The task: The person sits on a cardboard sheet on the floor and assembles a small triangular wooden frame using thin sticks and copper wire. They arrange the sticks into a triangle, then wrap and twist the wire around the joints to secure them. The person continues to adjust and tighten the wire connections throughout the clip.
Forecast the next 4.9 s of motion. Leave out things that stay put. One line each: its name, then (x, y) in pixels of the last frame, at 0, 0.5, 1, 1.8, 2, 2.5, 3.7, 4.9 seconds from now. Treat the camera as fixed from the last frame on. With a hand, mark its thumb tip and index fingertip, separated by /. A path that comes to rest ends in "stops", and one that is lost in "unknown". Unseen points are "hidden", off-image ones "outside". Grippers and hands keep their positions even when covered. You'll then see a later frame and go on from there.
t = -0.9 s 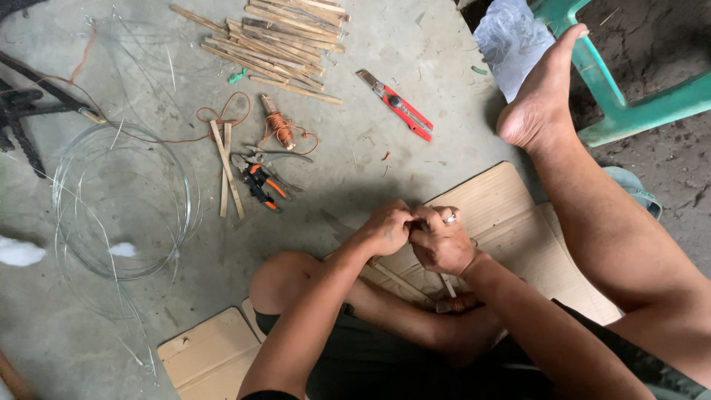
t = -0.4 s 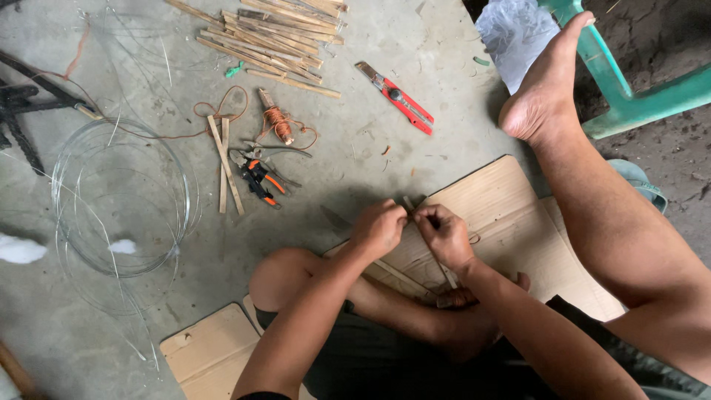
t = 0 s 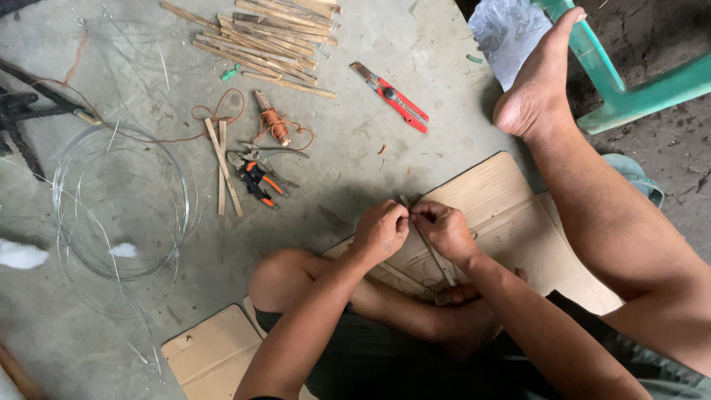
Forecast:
tied wooden stick frame: (422, 256) (420, 246) (420, 240) (394, 214) (393, 207) (378, 203) stops
left hand: (406, 219)/(403, 216) (407, 206)/(402, 202) (402, 211)/(394, 211) (395, 161)/(389, 161) (392, 163)/(387, 162) (341, 169)/(339, 166) (290, 241)/(284, 233) (301, 311)/(275, 307)
right hand: (416, 217)/(415, 212) (418, 213)/(416, 211) (436, 212)/(437, 208) (415, 181)/(412, 174) (417, 176)/(411, 169) (463, 205)/(468, 179) (419, 224)/(443, 197) (530, 84)/(521, 73)

